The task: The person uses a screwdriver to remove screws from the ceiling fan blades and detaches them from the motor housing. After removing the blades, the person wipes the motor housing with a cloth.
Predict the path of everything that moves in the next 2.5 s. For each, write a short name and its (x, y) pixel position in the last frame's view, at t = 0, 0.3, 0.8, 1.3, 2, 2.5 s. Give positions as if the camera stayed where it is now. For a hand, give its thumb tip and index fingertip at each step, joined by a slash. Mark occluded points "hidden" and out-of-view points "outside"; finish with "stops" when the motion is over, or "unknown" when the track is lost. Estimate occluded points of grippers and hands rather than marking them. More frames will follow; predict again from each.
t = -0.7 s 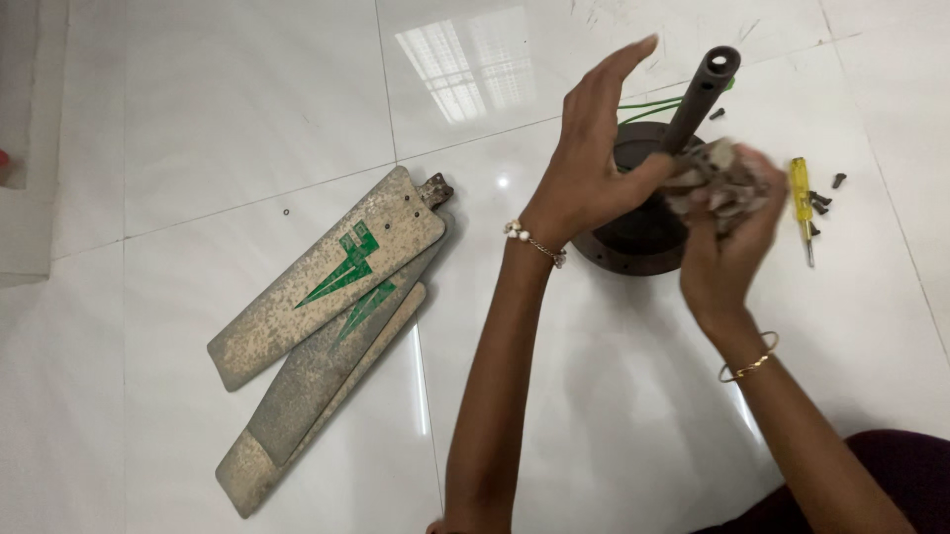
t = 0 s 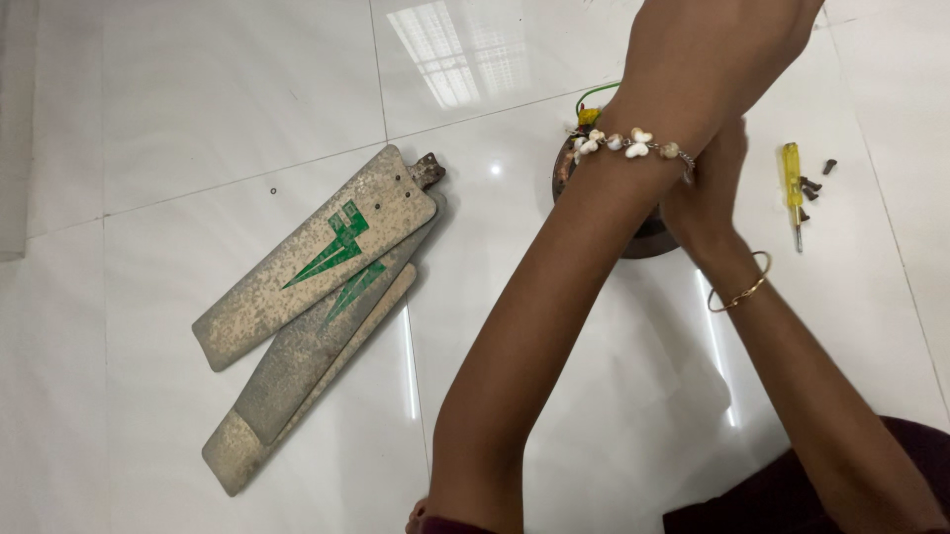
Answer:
left hand: outside/(767, 21) outside/(773, 7) outside/(760, 14) outside outside/(748, 8) outside
right hand: (650, 133)/(668, 111) (631, 154)/(663, 118) (631, 150)/(646, 120) (630, 139)/(647, 103) (632, 123)/(660, 78) (640, 129)/(671, 79)

